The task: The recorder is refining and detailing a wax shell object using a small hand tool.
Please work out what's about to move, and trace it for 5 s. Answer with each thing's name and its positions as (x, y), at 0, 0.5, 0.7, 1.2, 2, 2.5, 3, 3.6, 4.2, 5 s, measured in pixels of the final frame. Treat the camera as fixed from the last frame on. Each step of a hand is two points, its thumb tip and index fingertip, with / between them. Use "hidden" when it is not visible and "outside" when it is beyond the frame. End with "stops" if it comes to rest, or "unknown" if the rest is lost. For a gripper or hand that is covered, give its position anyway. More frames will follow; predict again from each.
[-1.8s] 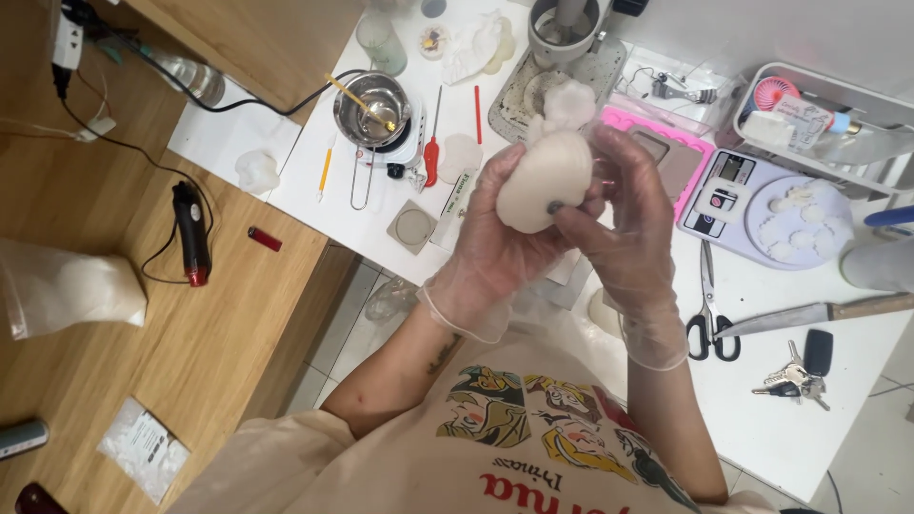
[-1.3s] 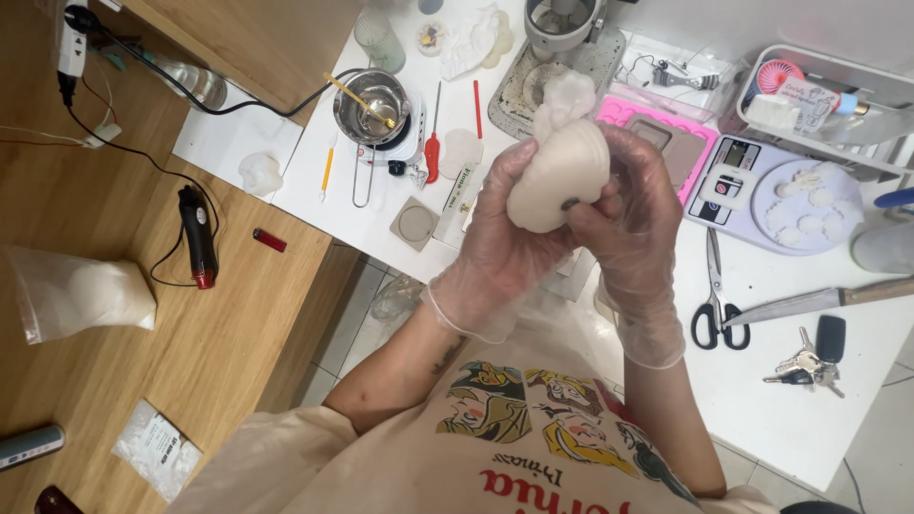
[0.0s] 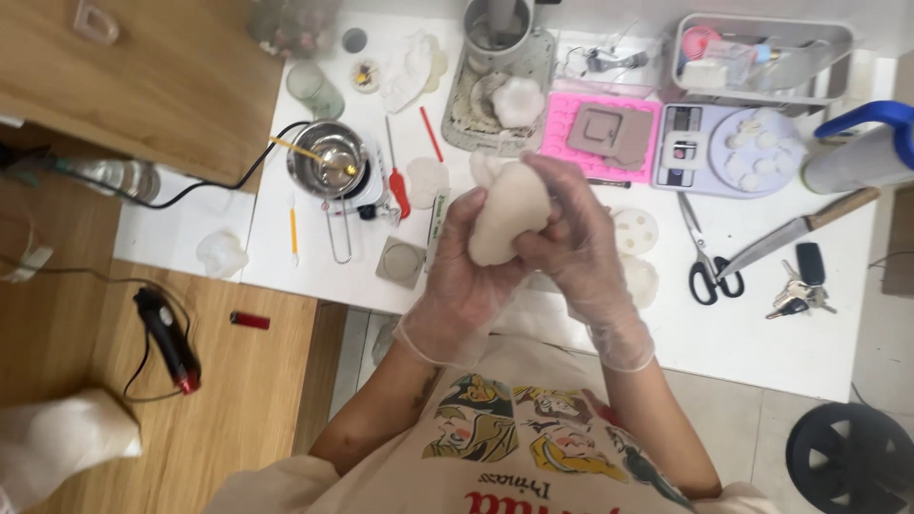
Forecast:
white wax shell: (508, 213) (428, 219) (399, 231) (399, 246) (498, 192) (559, 146) (596, 158) (576, 168) (581, 170) (585, 174)
slim metal tool: hidden hidden hidden hidden (619, 56) (716, 58) (663, 124) (633, 152) (635, 159) (643, 161)
clear plastic box lid: (608, 61) (607, 63) (596, 68) (617, 27) stops
left hand: (477, 189)/(530, 187) (371, 199)/(426, 179) (379, 223)/(391, 193) (391, 240)/(382, 214) (510, 197)/(484, 153) (584, 170)/(571, 98) (610, 210)/(627, 121) (596, 216)/(612, 128) (599, 223)/(619, 132) (609, 227)/(625, 137)
right hand: (511, 249)/(530, 156) (644, 117)/(638, 110) (626, 85)/(620, 78) (584, 100)/(584, 98) (620, 46)/(620, 52) (729, 41)/(723, 34) (662, 118)/(670, 124) (622, 155)/(653, 161) (621, 162)/(661, 166) (635, 166)/(674, 171)

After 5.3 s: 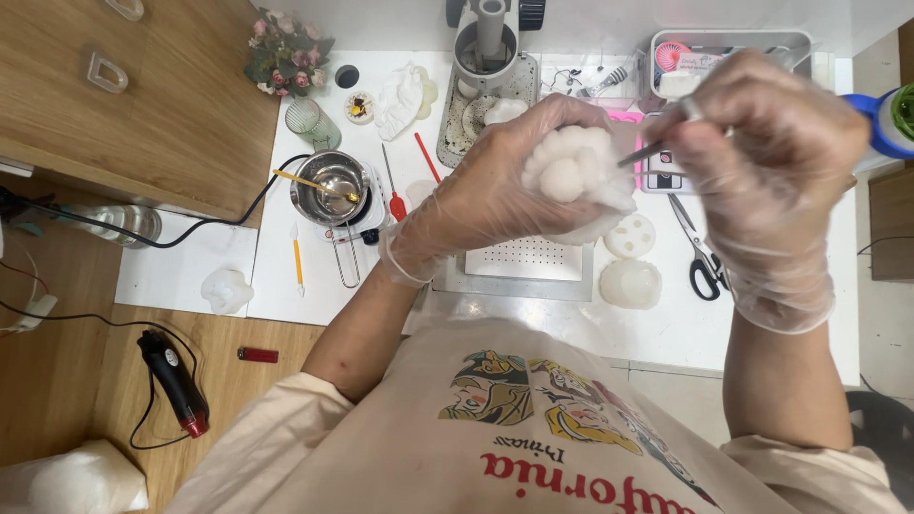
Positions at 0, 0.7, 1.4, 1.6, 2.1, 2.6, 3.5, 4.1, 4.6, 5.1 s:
white wax shell: (576, 170) (580, 174) (518, 180) (506, 206) (508, 193) (550, 168) (583, 170) (582, 175) (575, 177) (549, 183)
slim metal tool: (657, 144) (724, 170) hidden hidden hidden hidden hidden hidden hidden hidden
wooden-handled awl: (595, 223) (595, 223) (595, 223) (611, 213) (663, 178) (751, 121) (726, 140) (729, 137) (727, 136) (689, 127)
left hand: (613, 222)/(610, 131) (619, 227)/(606, 137) (500, 188)/(520, 142) (491, 212)/(505, 174) (536, 219)/(495, 150) (574, 195)/(547, 117) (599, 210)/(593, 127) (600, 217)/(594, 125) (597, 217)/(588, 138) (572, 225)/(560, 140)
right hand: (656, 145)/(668, 162) (781, 150)/(790, 133) (624, 207)/(622, 211) (588, 214)/(593, 218) (603, 236)/(606, 227) (781, 118)/(760, 143) (780, 130)/(756, 148) (790, 115)/(762, 139) (795, 105)/(766, 137) (768, 96)/(750, 126)

